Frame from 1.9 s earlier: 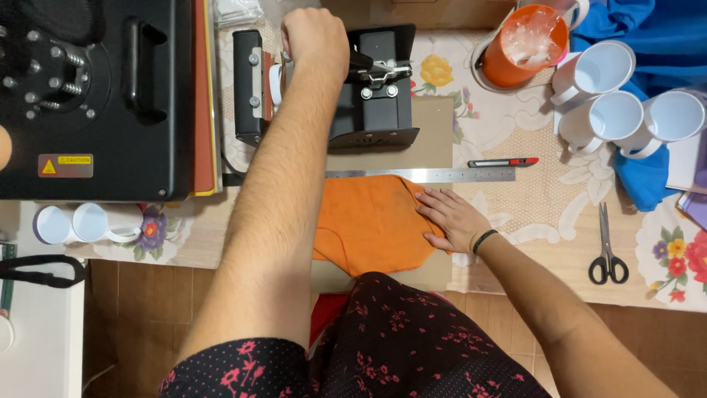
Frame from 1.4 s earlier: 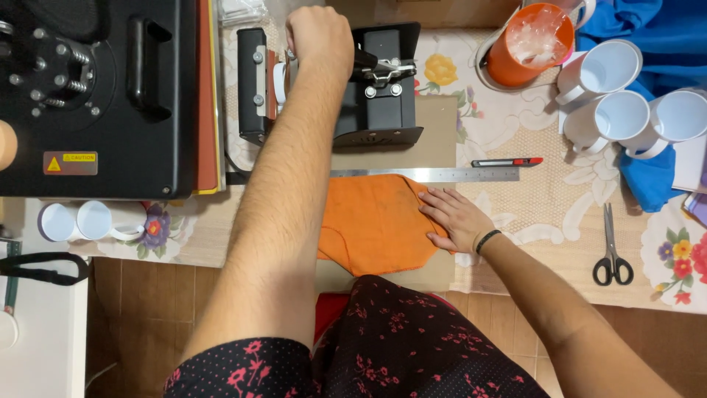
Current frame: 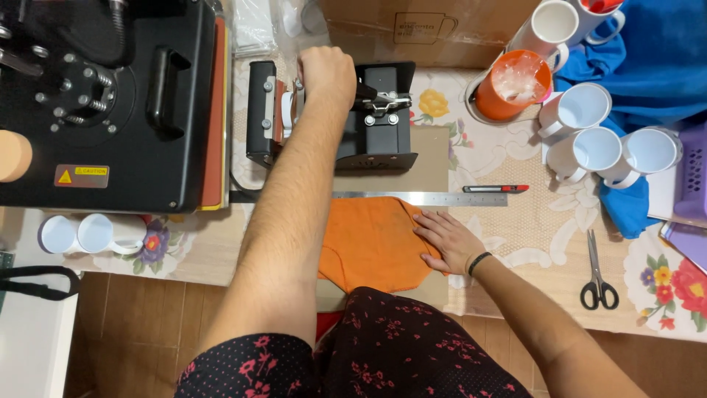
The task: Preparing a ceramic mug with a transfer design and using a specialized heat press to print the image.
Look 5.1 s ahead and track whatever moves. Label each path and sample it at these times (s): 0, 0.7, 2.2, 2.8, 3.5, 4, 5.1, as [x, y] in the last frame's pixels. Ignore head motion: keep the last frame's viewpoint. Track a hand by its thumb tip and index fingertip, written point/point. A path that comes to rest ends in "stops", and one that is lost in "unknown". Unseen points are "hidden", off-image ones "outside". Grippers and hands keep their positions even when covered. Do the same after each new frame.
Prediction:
red and black utility knife: [496, 188] [496, 188] [515, 152] stops
right hand: [421, 256]/[414, 229] [446, 205]/[447, 189] [507, 171]/[523, 162] [501, 190]/[515, 177] stops

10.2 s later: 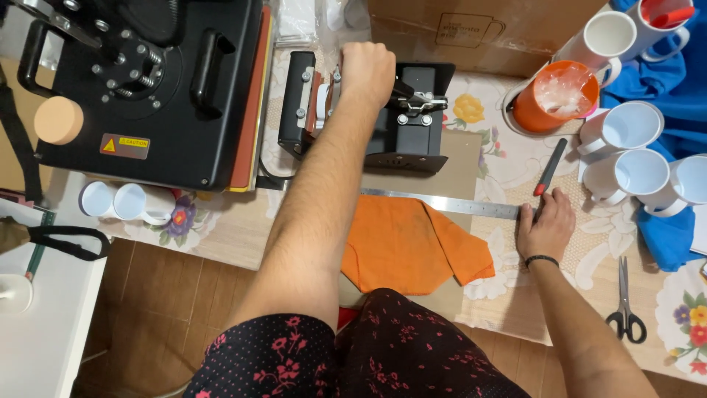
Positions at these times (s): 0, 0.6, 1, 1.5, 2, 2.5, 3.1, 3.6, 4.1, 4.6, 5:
red and black utility knife: [550, 167] [550, 167] [550, 167] [550, 167] [549, 174] [546, 163] [509, 165] stops
right hand: [528, 205]/[543, 195] [528, 205]/[543, 195] [530, 205]/[545, 197] [528, 204]/[549, 197] [526, 205]/[541, 194] [527, 180]/[541, 184] [511, 202]/[523, 194] [513, 211]/[529, 194] stops

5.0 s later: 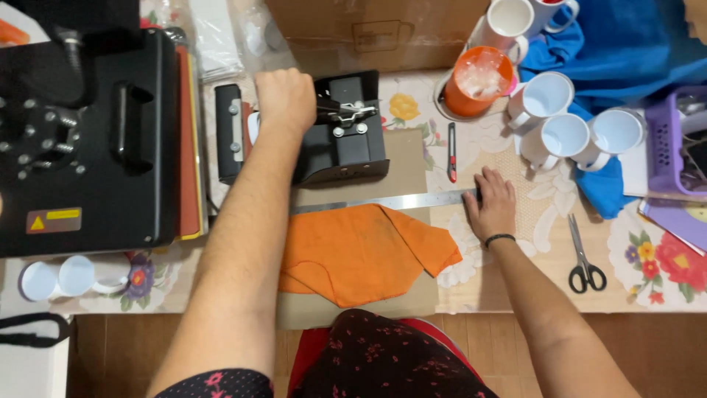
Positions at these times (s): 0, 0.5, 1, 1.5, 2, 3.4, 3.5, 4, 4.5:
white ceramic mug: [611, 135] [611, 135] [611, 135] [625, 132] [620, 131] [602, 142] [591, 146] [589, 154] [589, 154]
left hand: [297, 94]/[303, 98] [296, 97]/[293, 104] [297, 89]/[295, 95] [297, 93]/[292, 103] [299, 105]/[290, 104] [296, 100]/[291, 110] [296, 100]/[291, 110] [299, 98]/[302, 102] [306, 92]/[309, 102]
right hand: [466, 194]/[476, 177] [461, 193]/[475, 175] [516, 187]/[525, 175] [538, 141]/[589, 100] [533, 144]/[581, 99] [578, 157]/[587, 157] [571, 160]/[579, 162] [470, 206]/[487, 186] [408, 254]/[404, 220]

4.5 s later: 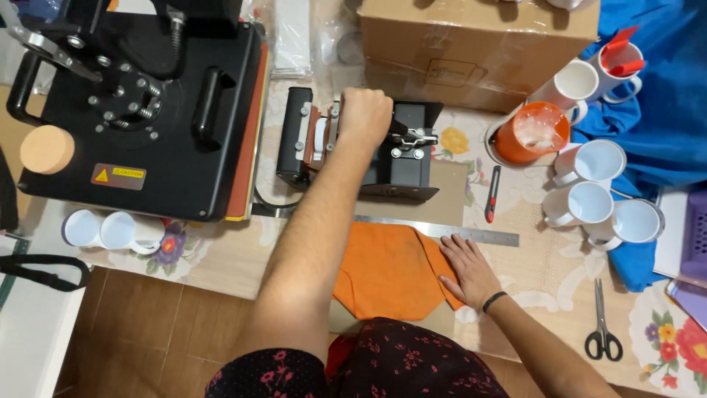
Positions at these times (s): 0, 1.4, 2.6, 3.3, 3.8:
right hand: [435, 278]/[437, 245] [438, 269]/[442, 235] [441, 266]/[444, 235] [406, 205]/[427, 175] [366, 128]/[383, 100]

